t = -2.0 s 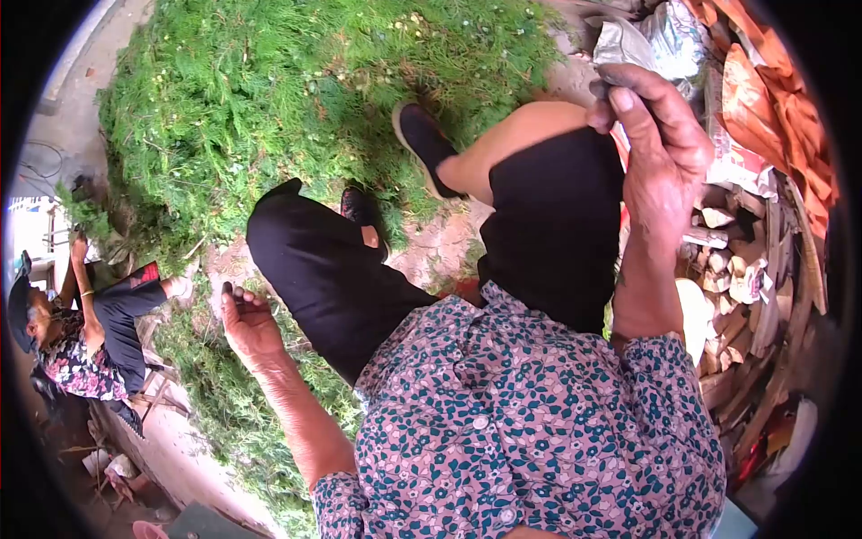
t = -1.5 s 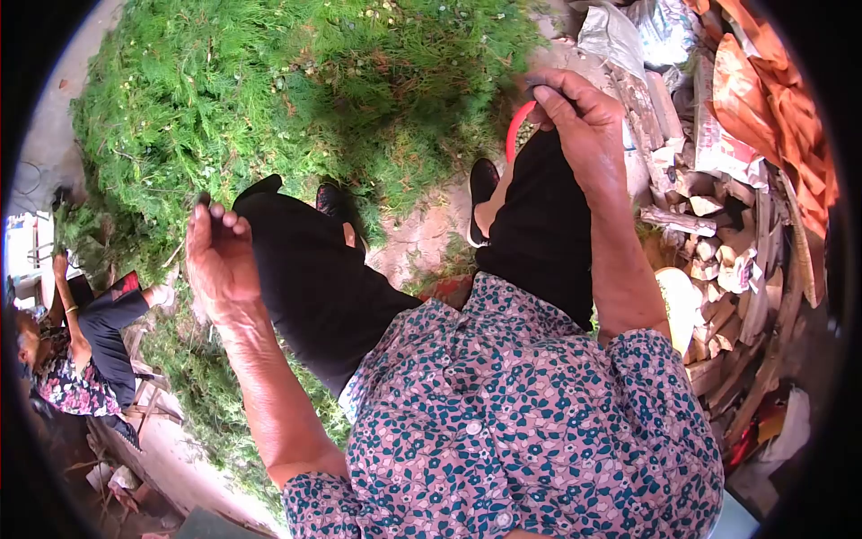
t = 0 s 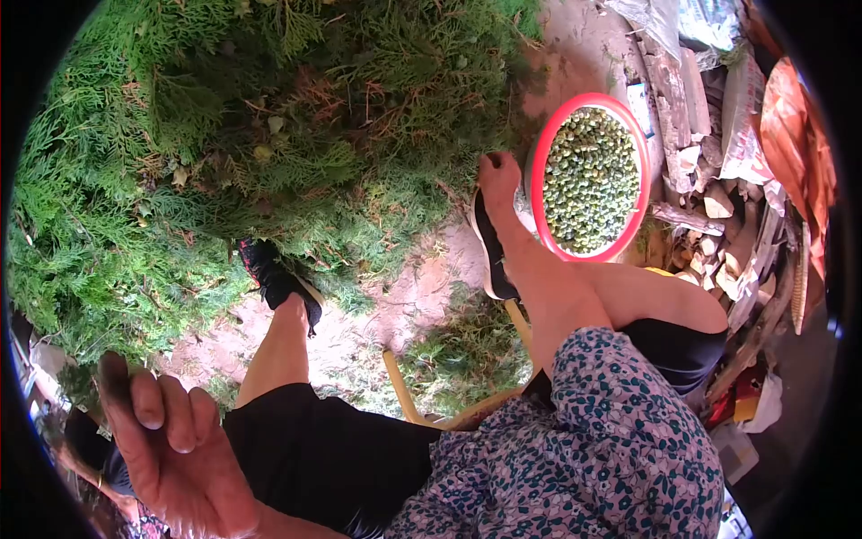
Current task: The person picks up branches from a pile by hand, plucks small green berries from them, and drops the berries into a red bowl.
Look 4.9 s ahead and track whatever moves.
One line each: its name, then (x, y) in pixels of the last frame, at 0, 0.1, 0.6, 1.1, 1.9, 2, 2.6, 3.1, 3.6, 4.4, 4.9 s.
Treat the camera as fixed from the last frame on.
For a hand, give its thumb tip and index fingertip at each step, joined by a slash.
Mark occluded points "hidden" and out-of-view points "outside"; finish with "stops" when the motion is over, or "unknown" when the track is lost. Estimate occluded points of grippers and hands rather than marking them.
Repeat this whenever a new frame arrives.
handful of small green berries: hidden hidden hidden hidden hidden hidden hidden (147, 491) outside hidden hidden
left hand: (113, 407)/(112, 338) (119, 405)/(118, 335) (109, 417)/(105, 345) (85, 443)/(70, 400) (159, 459)/(145, 432) (154, 464)/(145, 433) (108, 484)/(102, 466) (90, 438)/(76, 412) unknown
right hand: (485, 160)/(492, 155) (479, 151)/(485, 147) (405, 228)/(402, 225) (385, 292)/(377, 290) (318, 412)/(313, 403) (360, 429)/(354, 420) (336, 323)/(344, 316) unknown

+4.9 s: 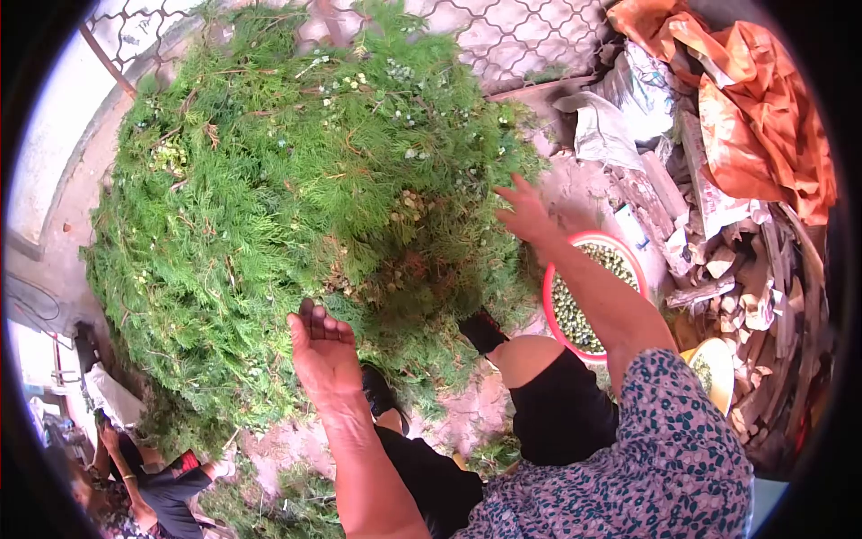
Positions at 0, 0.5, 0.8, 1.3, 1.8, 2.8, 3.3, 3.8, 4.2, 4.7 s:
green cypress branch with berries: (469, 168) (404, 127) (437, 144) (279, 396) (251, 402) (254, 387) (258, 382) (261, 389) stops
handful of small green berries: hidden hidden hidden hidden hidden hidden (300, 266) (307, 281) (313, 294) (307, 325)
left hand: (285, 317)/(306, 302) (307, 306)/(324, 295) (296, 312)/(311, 300) (326, 312)/(318, 299) (283, 323)/(281, 309) (297, 323)/(289, 312) (267, 332)/(266, 321) (285, 329)/(284, 319) (265, 320)/(267, 321) (287, 322)/(282, 315)
right hand: (501, 216)/(498, 195) (428, 153)/(417, 134) (460, 99)/(453, 76) (333, 260)/(315, 230) (288, 294)/(270, 273) (293, 317)/(292, 289) (303, 279)/(295, 254) (287, 317)/(286, 309) (299, 270)/(294, 272) (297, 312)/(299, 308)

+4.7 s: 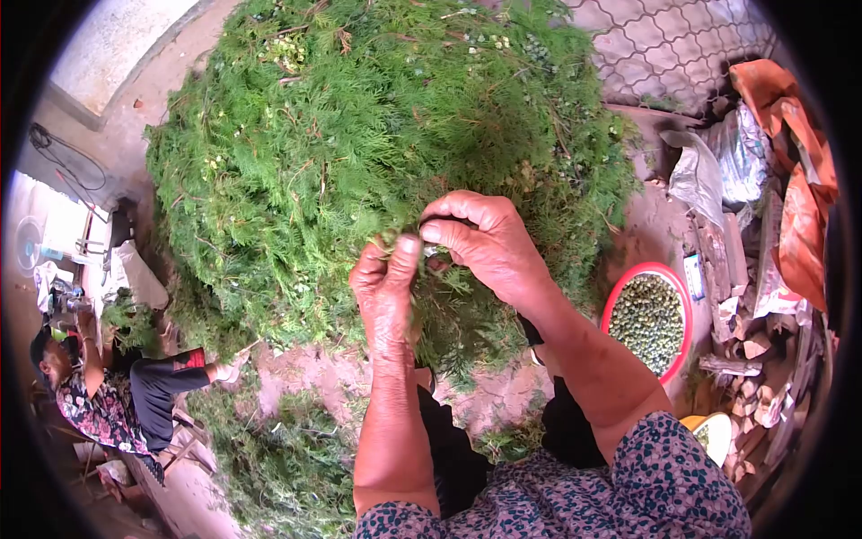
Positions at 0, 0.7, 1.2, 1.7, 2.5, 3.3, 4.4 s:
green cypress branch with berries: (439, 296) (442, 295) (435, 295) (463, 326) (533, 490) (537, 504) (534, 485)
left hand: (411, 239)/(406, 231) (402, 234)/(407, 231) (355, 232)/(367, 242) (367, 256)/(388, 270) (460, 479)/(484, 478) (542, 472)/(532, 462) (492, 450)/(495, 441)
right hand: (430, 232)/(429, 229) (425, 243)/(427, 233) (569, 203)/(562, 195) (677, 308)/(678, 303) (564, 432)/(561, 417) (554, 467)/(549, 458) (544, 437)/(533, 430)

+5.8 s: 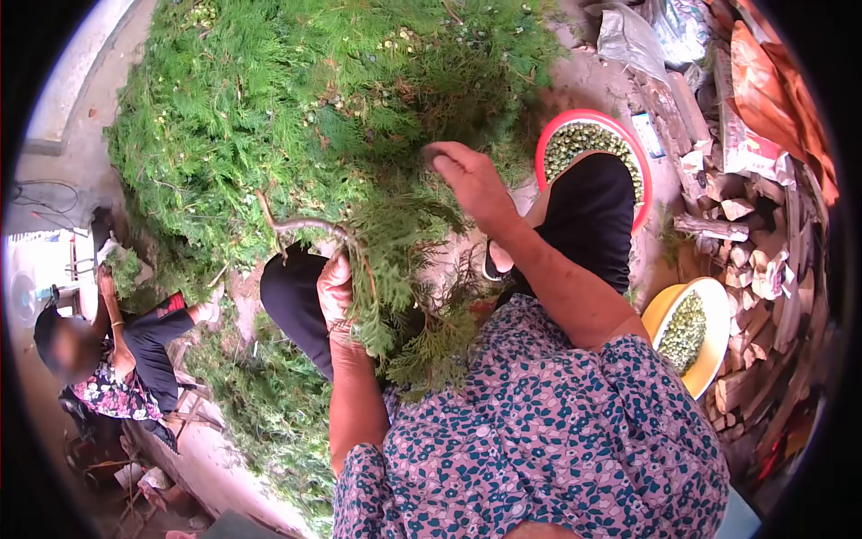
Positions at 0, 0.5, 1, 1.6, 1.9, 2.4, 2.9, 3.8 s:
green cypress branch with berries: (399, 280) (417, 285) (427, 250) (412, 259) (420, 259) (414, 270) (418, 275) (425, 259)
handful of small green berries: hidden hidden hidden hidden (313, 233) hidden hidden (352, 242)
left hand: (336, 257)/(359, 246) (364, 283)/(361, 268) (393, 283)/(395, 282) (360, 207)/(353, 205) (300, 209)/(307, 206) (366, 209)/(359, 202) (372, 217)/(372, 218) (324, 219)/(345, 216)
right hand: (431, 169)/(424, 163) (412, 184)/(419, 211) (406, 139)/(401, 152) (370, 207)/(390, 219) (378, 194)/(387, 226) (376, 223)/(402, 237) (386, 240)/(392, 244) (397, 209)/(384, 184)

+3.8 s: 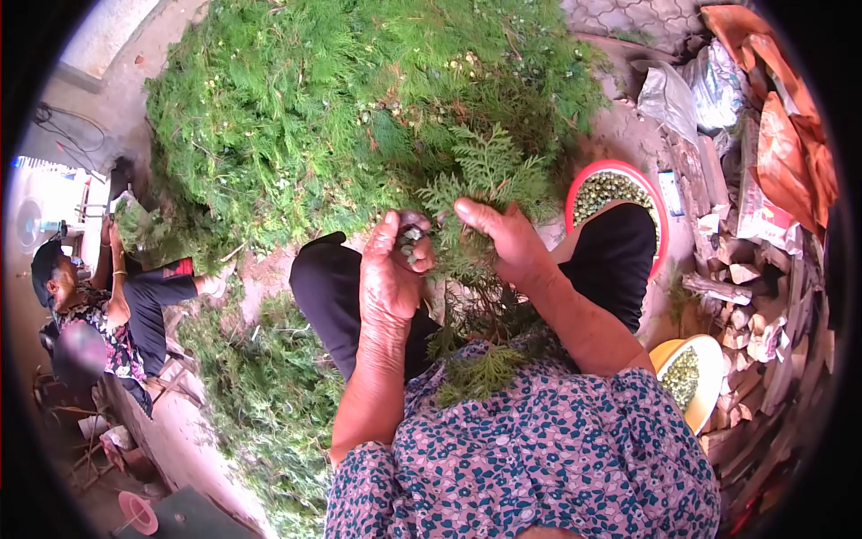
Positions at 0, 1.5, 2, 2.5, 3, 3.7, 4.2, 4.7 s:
green cypress branch with berries: (478, 269) (347, 207) (357, 202) (416, 172) (467, 189) (459, 177) (438, 196) (460, 182)
handful of small green berries: (409, 241) hidden (444, 228) hidden hidden hidden hidden hidden
left hand: (389, 213)/(407, 216) (407, 208)/(406, 214) (425, 196)/(444, 202) (469, 198)/(472, 200) (440, 244)/(442, 218) (449, 229)/(441, 228) (439, 233)/(441, 227) (430, 222)/(427, 230)
right hand: (461, 219)/(453, 194) (511, 199)/(502, 207) (459, 212)/(445, 211) (511, 196)/(499, 205) (634, 183)/(618, 177) (544, 198)/(532, 186) (466, 210)/(462, 192) (514, 171)/(511, 157)

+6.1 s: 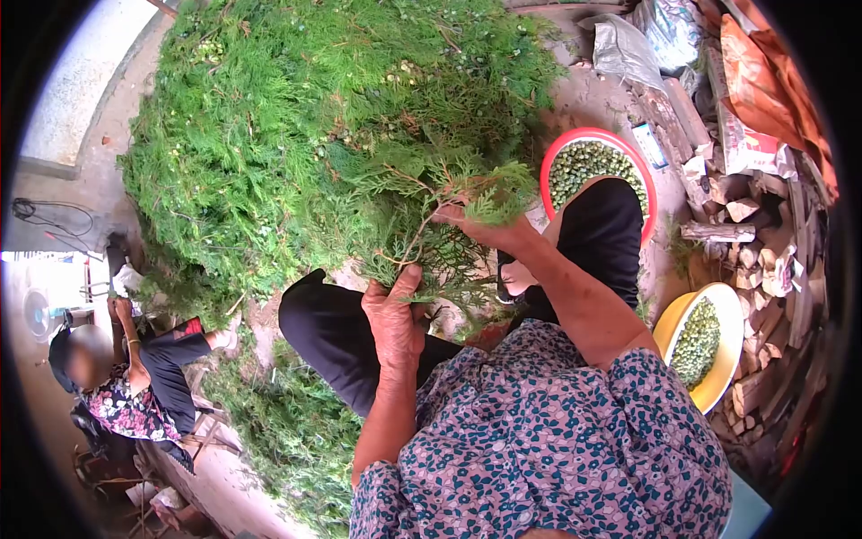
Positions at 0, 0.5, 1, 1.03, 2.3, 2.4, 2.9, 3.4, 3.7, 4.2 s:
green cypress branch with berries: (428, 222) (420, 219) (417, 225) (417, 224) (433, 232) (432, 231) (414, 228) (373, 228) stops
left hand: (415, 264)/(405, 264) (406, 265)/(400, 269) (401, 270)/(398, 281) (399, 270)/(396, 282) (405, 282)/(406, 282) (408, 281)/(409, 281) (395, 276)/(392, 280) (369, 275)/(369, 282) (376, 278)/(374, 281) (366, 280)/(368, 287)
right hand: (435, 214)/(442, 195) (443, 219)/(438, 199) (439, 219)/(442, 200) (440, 218)/(444, 199) (487, 243)/(460, 204) (475, 250)/(454, 204) (466, 210)/(461, 195) (439, 234)/(435, 227) (418, 246)/(416, 228) (457, 206)/(453, 203)

